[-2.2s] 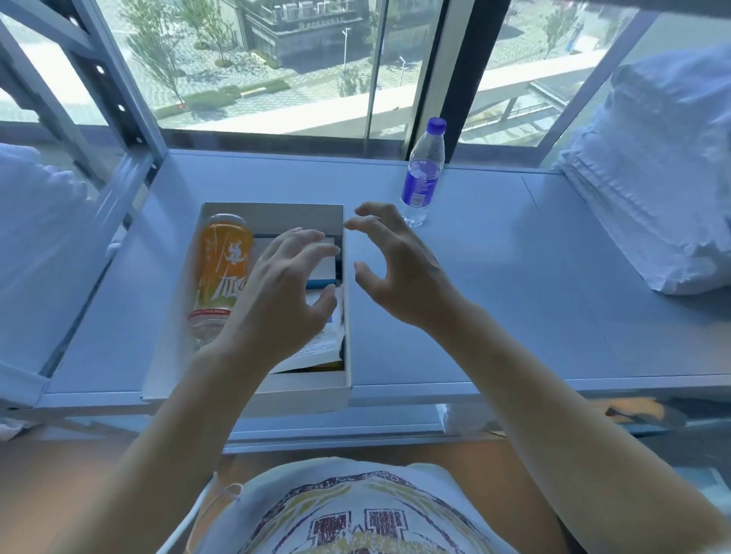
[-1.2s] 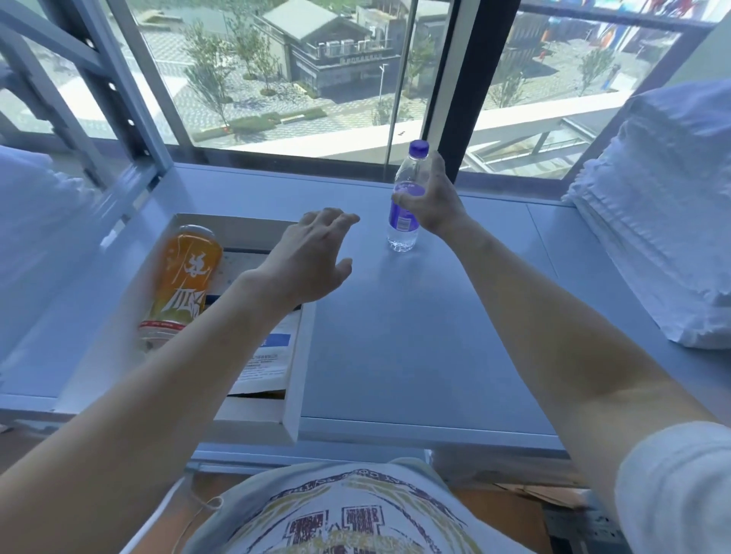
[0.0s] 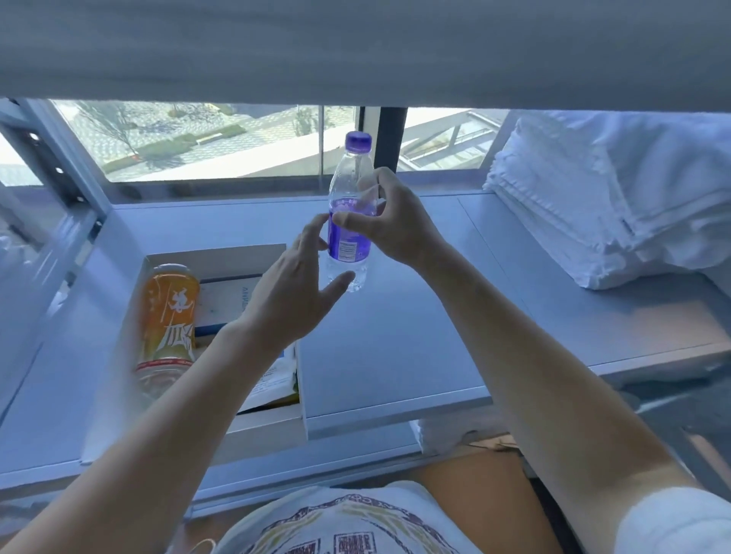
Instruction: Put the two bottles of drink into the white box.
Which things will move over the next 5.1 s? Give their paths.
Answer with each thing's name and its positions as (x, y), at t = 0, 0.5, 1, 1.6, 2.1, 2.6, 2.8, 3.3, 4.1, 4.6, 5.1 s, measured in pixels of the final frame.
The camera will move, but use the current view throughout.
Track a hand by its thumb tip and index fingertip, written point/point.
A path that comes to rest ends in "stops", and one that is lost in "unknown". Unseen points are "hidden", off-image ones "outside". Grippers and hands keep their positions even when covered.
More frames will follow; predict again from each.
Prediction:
clear water bottle with purple label: (351, 215) (271, 235) (228, 316) (221, 317) (213, 321) (227, 324) (254, 317) (314, 302) (314, 316) (295, 332) (296, 332)
white cardboard box: (206, 348) (206, 348) (206, 348) (206, 348) (206, 348) (214, 340) (241, 333) (303, 311) (300, 327) (271, 354) (276, 350)
left hand: (353, 274)/(328, 217) (287, 312)/(230, 226) (225, 372)/(181, 311) (213, 380)/(210, 359) (202, 400)/(205, 378) (312, 408)/(290, 406) (339, 409)/(312, 404) (361, 395)/(350, 365) (298, 409)/(317, 386) (205, 419)/(233, 405) (255, 408)/(243, 408)
right hand: (335, 211)/(360, 187) (246, 220)/(275, 198) (200, 301)/(232, 285) (219, 295)/(230, 286) (264, 279)/(257, 282) (332, 298)/(307, 302) (355, 302)/(333, 303) (403, 305)/(390, 304) (375, 355)/(379, 350) (338, 402)/(330, 389) (360, 391)/(373, 351)

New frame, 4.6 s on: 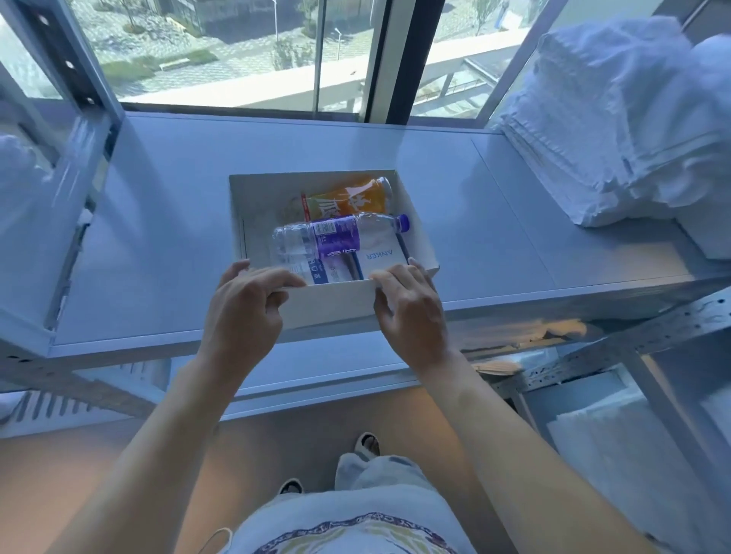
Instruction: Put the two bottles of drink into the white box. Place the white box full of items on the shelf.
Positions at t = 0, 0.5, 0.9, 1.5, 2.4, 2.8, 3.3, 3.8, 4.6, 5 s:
clear water bottle with purple label: (339, 235) (340, 235) (344, 232) (347, 233) (347, 227) (346, 227) (347, 231) (344, 231) (239, 277) (123, 447)
white cardboard box: (329, 246) (333, 242) (343, 238) (345, 238) (342, 232) (338, 234) (337, 239) (340, 236) (267, 296) (156, 507)
left hand: (272, 296)/(299, 284) (318, 288)/(305, 289) (340, 282)/(321, 287) (337, 280)/(321, 287) (301, 280)/(295, 274) (304, 296)/(289, 288) (290, 311)/(280, 298) (295, 302)/(285, 296) (276, 405)/(269, 417) outside
right hand: (383, 291)/(377, 279) (401, 283)/(412, 252) (424, 269)/(427, 251) (417, 273)/(433, 261) (409, 282)/(416, 253) (398, 291)/(413, 277) (410, 297)/(414, 282) (414, 293)/(418, 278) (365, 293)/(367, 273) (308, 410)/(302, 401)

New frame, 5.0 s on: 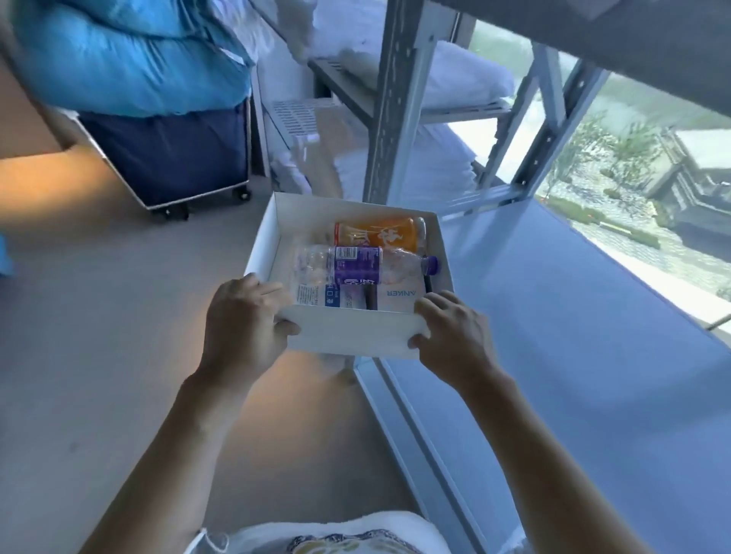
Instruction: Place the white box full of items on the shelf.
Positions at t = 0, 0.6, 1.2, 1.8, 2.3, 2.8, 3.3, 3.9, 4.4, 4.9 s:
clear water bottle with purple label: (363, 265) (44, 276) outside outside outside outside outside outside outside outside
white cardboard box: (352, 274) (34, 291) outside outside outside outside outside outside outside outside
left hand: (291, 331)/(278, 318) outside outside outside outside outside outside outside outside outside
right hand: (416, 346)/(423, 326) (165, 347)/(150, 316) outside outside outside outside outside outside outside outside

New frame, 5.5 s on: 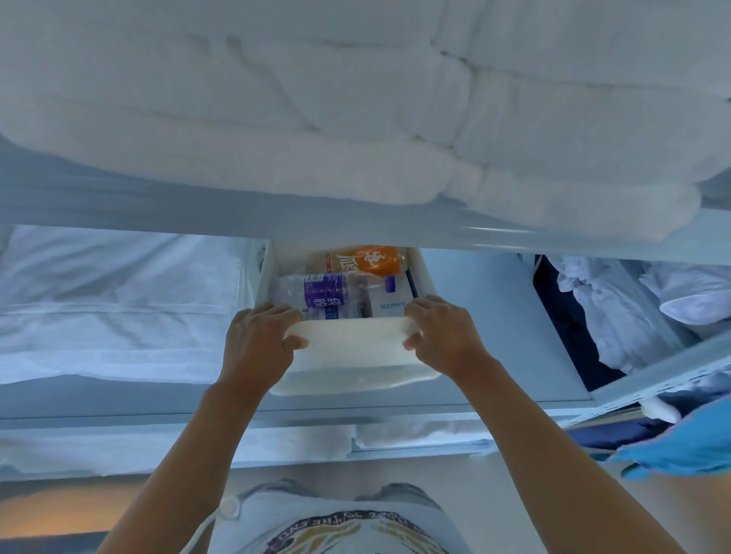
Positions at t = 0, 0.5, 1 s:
clear water bottle with purple label: (332, 290) (331, 310) (335, 325)
white cardboard box: (345, 300) (342, 312) (345, 323)
left hand: (303, 348)/(296, 330) (308, 357)/(306, 346) (300, 366)/(305, 369)
right hand: (408, 346)/(410, 326) (398, 353)/(398, 338) (395, 358)/(399, 361)

